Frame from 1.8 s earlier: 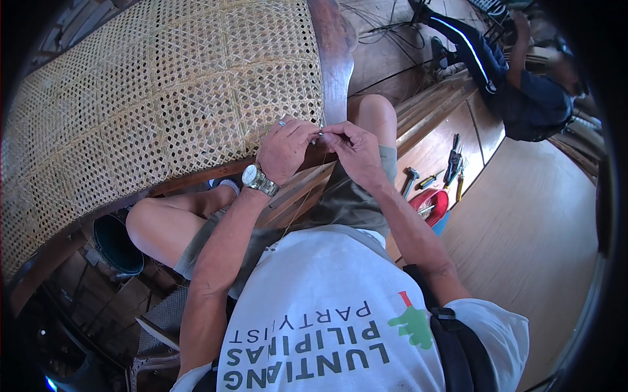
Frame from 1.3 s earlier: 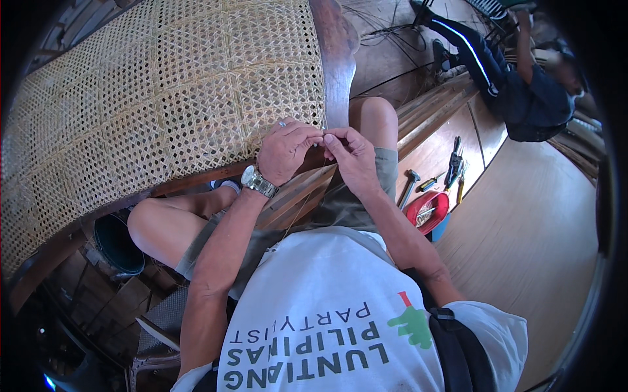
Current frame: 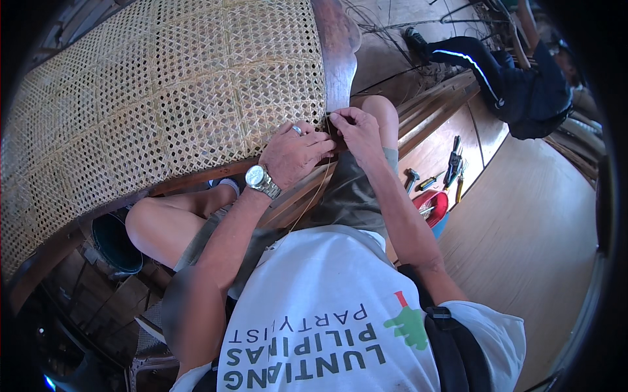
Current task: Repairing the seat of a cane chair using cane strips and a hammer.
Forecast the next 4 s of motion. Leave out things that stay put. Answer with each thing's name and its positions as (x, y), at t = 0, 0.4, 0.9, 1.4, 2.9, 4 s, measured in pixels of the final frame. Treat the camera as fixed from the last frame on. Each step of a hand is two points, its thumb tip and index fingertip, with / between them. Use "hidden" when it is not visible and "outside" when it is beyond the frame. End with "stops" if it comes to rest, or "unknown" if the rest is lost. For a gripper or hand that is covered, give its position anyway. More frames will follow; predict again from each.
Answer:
metal claw hammer: (408, 186) (408, 186) (408, 186) (408, 186) (389, 148) (363, 140)
thin cane strip: (317, 192) (317, 191) (317, 192) (311, 194) (303, 201) (302, 201)
right hand: (333, 116)/(333, 117) (329, 117)/(332, 117) (327, 117)/(331, 119) (326, 117)/(329, 117) (367, 162)/(368, 145) (353, 156)/(350, 131)

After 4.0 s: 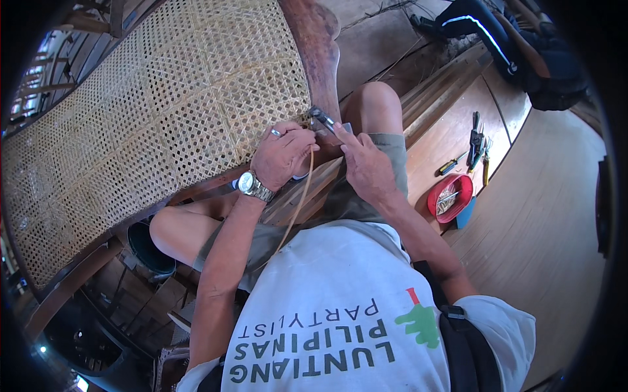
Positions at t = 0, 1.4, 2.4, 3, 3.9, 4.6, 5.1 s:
metal claw hammer: (338, 131) (424, 181) stops
thin cane strip: (302, 199) (292, 190) (292, 190) (292, 190) (292, 190) (293, 197) (297, 193)
small wooden peg: hidden hidden hidden (448, 191) (322, 130) (312, 136) (312, 134)
left hand: (310, 148)/(312, 141) (287, 135)/(295, 115) (288, 134)/(289, 113) (292, 135)/(291, 112) (319, 152)/(313, 117) (313, 147)/(310, 126) (306, 137)/(308, 131)
right hand: (348, 147)/(340, 123) (430, 194)/(431, 195) (444, 187)/(448, 188) (457, 190)/(455, 186) (333, 129)/(337, 108) (314, 136)/(313, 113) (315, 134)/(314, 119)

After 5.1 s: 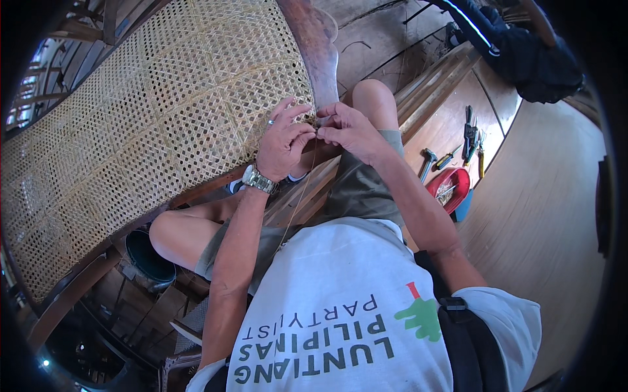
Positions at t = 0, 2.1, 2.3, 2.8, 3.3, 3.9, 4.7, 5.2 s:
metal claw hammer: (424, 172) (424, 172) (424, 172) (424, 172) (424, 172) (424, 172) (436, 170) (362, 141)
thin cane strip: (303, 190) (332, 187) (331, 186) (327, 187) (327, 188) (315, 186) (314, 194) (313, 195)
left hand: (311, 135)/(312, 129) (330, 161)/(331, 147) (327, 156)/(329, 145) (321, 153)/(325, 145) (318, 152)/(320, 147) (310, 148)/(316, 140) (314, 149)/(321, 142) (312, 151)/(321, 144)
right hand: (319, 132)/(316, 118) (322, 117)/(326, 116) (322, 117)/(325, 116) (316, 118)/(323, 121) (318, 118)/(323, 120) (327, 119)/(327, 123) (428, 171)/(427, 177) (369, 163)/(370, 149)

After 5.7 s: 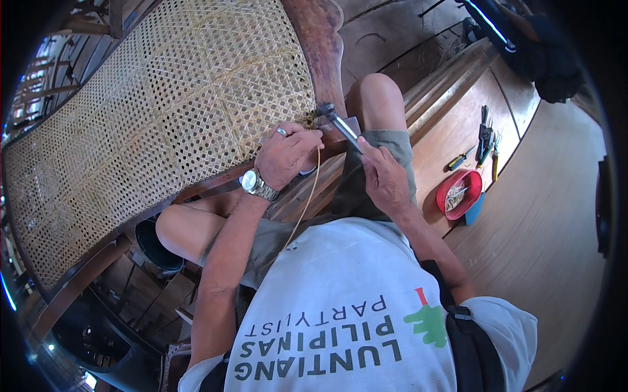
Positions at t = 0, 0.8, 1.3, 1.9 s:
metal claw hammer: (350, 136) (351, 137) (381, 133) (348, 142)
right hand: (365, 159)/(361, 137) (366, 161)/(361, 138) (382, 157)/(379, 145) (355, 161)/(353, 135)

